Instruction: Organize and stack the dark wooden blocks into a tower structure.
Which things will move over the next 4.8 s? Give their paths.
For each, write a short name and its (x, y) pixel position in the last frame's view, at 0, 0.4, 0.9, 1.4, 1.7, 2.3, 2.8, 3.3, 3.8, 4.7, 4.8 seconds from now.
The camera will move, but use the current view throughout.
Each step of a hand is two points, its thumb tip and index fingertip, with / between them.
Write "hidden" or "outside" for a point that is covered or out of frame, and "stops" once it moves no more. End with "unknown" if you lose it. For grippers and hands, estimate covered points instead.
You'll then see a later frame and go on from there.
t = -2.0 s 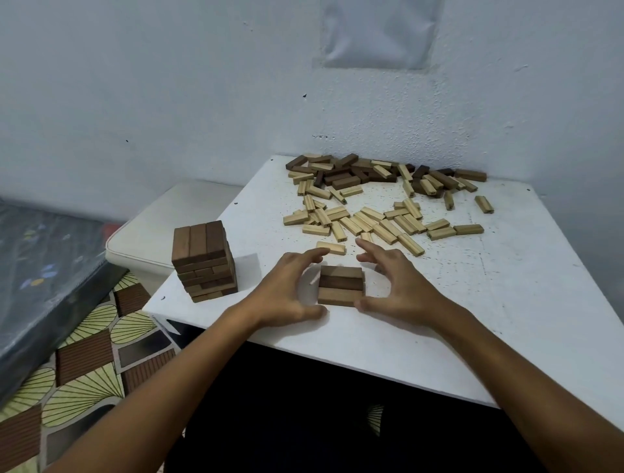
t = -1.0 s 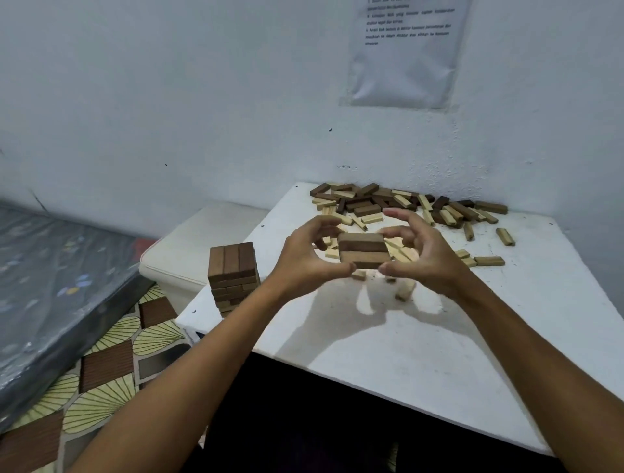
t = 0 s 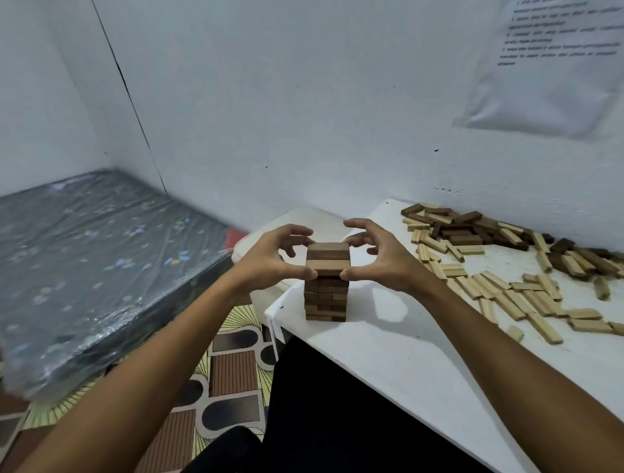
brown wooden block: hidden hidden hidden hidden hidden hidden hidden (472, 237) (479, 250) (505, 258) (506, 269)
dark reddish-brown wooden block: hidden hidden hidden hidden hidden hidden hidden (563, 264) (550, 271) (560, 269) (548, 280)
left hand: (317, 273)/(313, 233) (317, 275)/(314, 235) (314, 276)/(313, 238) (318, 269)/(316, 238) (351, 232)/(348, 211) (503, 267)/(502, 249) (483, 276)/(473, 260) (482, 256)/(470, 240) (476, 253)/(475, 249) (507, 252)/(502, 252) (508, 266)/(504, 264)
right hand: (341, 276)/(341, 227) (342, 278)/(342, 228) (339, 279)/(339, 230) (341, 270)/(341, 228) (373, 241)/(373, 219) (521, 285)/(522, 261) (553, 299)/(558, 279) (564, 267)/(570, 257) (571, 309)/(568, 288) (559, 275)/(565, 255) (548, 282)/(550, 259)

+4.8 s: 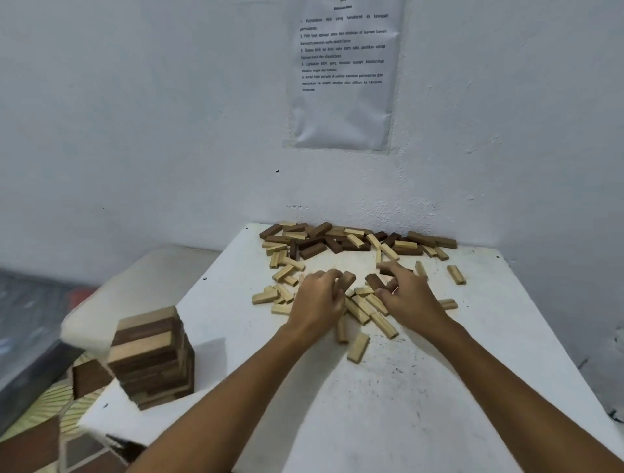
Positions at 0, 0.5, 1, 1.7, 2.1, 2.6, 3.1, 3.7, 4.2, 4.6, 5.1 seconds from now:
brown wooden block: (344, 282) (312, 370) (313, 390) (317, 386) (317, 391) (307, 403) (312, 397) (313, 404) (312, 408) (313, 406) (281, 321)
dark reddish-brown wooden block: (375, 284) (337, 371) (344, 389) (344, 389) (343, 391) (333, 400) (330, 396) (330, 407) (329, 409) (329, 408) (300, 322)
dark brown wooden block: (387, 270) (387, 270) (391, 272) (375, 301) (365, 387) (352, 403) (349, 395) (349, 405) (350, 406) (348, 404) (319, 317)
left hand: (344, 279)/(343, 277) (313, 376)/(311, 388) (340, 424)/(339, 354) (352, 417)/(345, 353) (349, 415)/(348, 367) (317, 434)/(322, 369) (332, 441)/(331, 351) (335, 445)/(336, 363) (325, 439)/(327, 354) (328, 439)/(327, 353) (292, 350)/(291, 281)
right hand: (376, 286)/(375, 264) (333, 376)/(325, 362) (397, 284)/(392, 264) (379, 308)/(372, 292) (359, 396)/(349, 366) (352, 427)/(337, 369) (347, 419)/(340, 363) (346, 434)/(338, 372) (338, 444)/(335, 367) (335, 442)/(334, 353) (307, 354)/(301, 281)

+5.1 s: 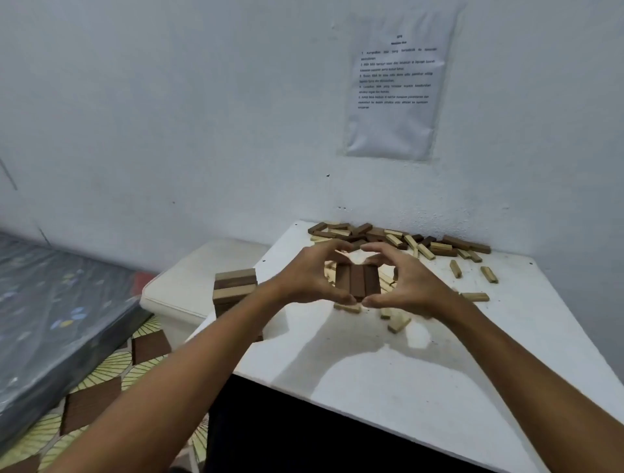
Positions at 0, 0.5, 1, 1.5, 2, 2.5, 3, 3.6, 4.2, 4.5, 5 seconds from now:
brown wooden block: (343, 279) (248, 263) (221, 274) (219, 277) stops
dark reddish-brown wooden block: (358, 281) (263, 262) (235, 273) (233, 276) stops
dark brown wooden block: (371, 281) (277, 259) (249, 270) (247, 273) stops
dark brown wooden block: hidden hidden hidden hidden hidden (354, 244) (354, 244) (354, 244) (354, 244) (360, 242) (365, 253)
left hand: (349, 304)/(349, 253) (261, 278)/(258, 233) (234, 290)/(233, 249) (231, 292)/(231, 253) (230, 294)/(231, 255) (231, 290)/(230, 253) (286, 250)/(280, 230) (383, 297)/(373, 273) (377, 252)/(372, 249) (368, 249)/(367, 238) (365, 256)/(369, 252)
right hand: (362, 305)/(359, 251) (270, 278)/(264, 230) (243, 289)/(237, 245) (239, 291)/(232, 248) (238, 293)/(232, 250) (238, 287)/(234, 245) (290, 250)/(289, 229) (415, 303)/(416, 278) (433, 261)/(426, 253) (452, 250)/(445, 234) (455, 247)/(453, 244)

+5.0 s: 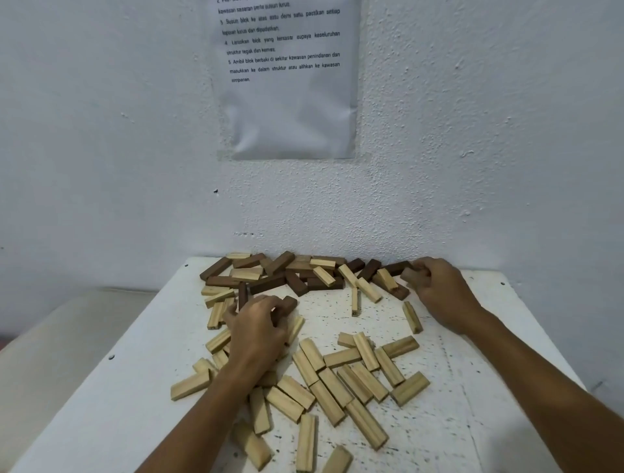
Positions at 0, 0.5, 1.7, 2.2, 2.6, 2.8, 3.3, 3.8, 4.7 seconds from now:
dark brown wooden block: (284, 308) (287, 307) outside outside outside outside outside outside outside
medium brown wooden block: (417, 266) (406, 285) outside outside outside outside outside outside outside
medium brown wooden block: (393, 288) hidden outside outside outside outside outside outside outside
left hand: (283, 316)/(288, 308) (288, 318)/(292, 308) outside outside outside outside outside outside outside
right hand: (408, 279)/(405, 274) (395, 295)/(408, 301) outside outside outside outside outside outside outside

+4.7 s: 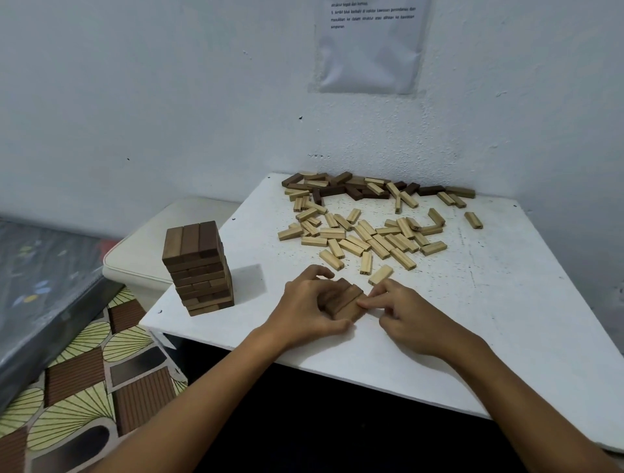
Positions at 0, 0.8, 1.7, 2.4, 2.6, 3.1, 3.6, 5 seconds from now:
dark brown wooden block: (333, 292) (342, 291) (342, 291) (343, 291) (348, 268) (292, 170) (188, 202) (187, 221)
medium brown wooden block: (343, 299) (342, 302) (342, 301) (343, 302) (348, 278) (293, 178) (189, 211) (188, 230)
medium brown wooden block: (352, 310) (344, 317) (341, 315) (342, 315) (348, 289) (293, 188) (187, 220) (186, 241)
left hand: (354, 325)/(345, 291) (316, 256)/(329, 245) (329, 324)/(331, 264) (330, 324)/(331, 267) (339, 299)/(332, 249) (282, 202)/(260, 157) (176, 233)/(158, 187) (178, 253)/(170, 213)
right hand: (381, 310)/(353, 299) (379, 261)/(362, 249) (350, 332)/(352, 260) (352, 329)/(353, 261) (360, 301)/(360, 240) (310, 203)/(315, 146) (207, 230)/(205, 176) (202, 249)/(199, 200)

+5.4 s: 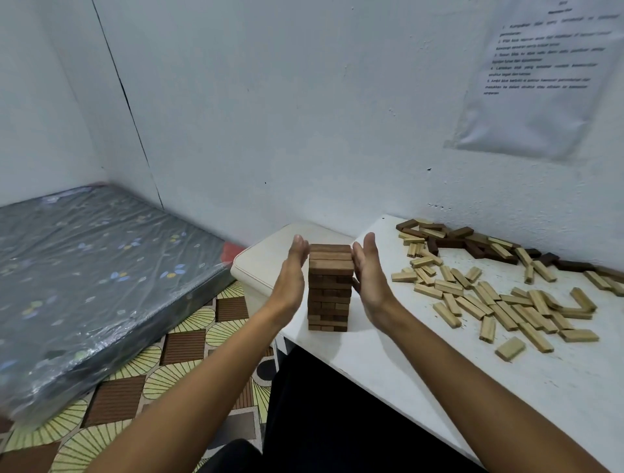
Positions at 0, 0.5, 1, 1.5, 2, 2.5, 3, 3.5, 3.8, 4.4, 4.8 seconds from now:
very dark wooden block: (574, 266) (574, 266) (574, 266) (574, 266) (574, 266) (574, 266) (574, 266) (572, 264) (568, 279) hidden hidden
brown wooden block: (620, 276) (620, 276) (620, 276) (620, 276) (620, 276) (620, 276) (620, 276) (620, 276) (617, 280) (598, 280) (598, 280)
left hand: (299, 234)/(308, 240) (299, 229)/(314, 236) (297, 233)/(315, 238) (341, 206)/(331, 190) (503, 248)/(488, 227) (478, 287)/(455, 262) (490, 271)/(481, 265) (562, 270)/(553, 254) (562, 270)/(550, 270) (473, 238)/(450, 229) (458, 234)/(437, 225)
right hand: (366, 234)/(335, 242) (357, 232)/(320, 250) (356, 237)/(321, 254) (395, 211)/(395, 209) (535, 233)/(540, 222) (549, 326)/(563, 299) (551, 275)/(544, 268) (560, 274)/(568, 261) (576, 285)/(563, 272) (516, 243)/(514, 234) (491, 251)/(486, 245)

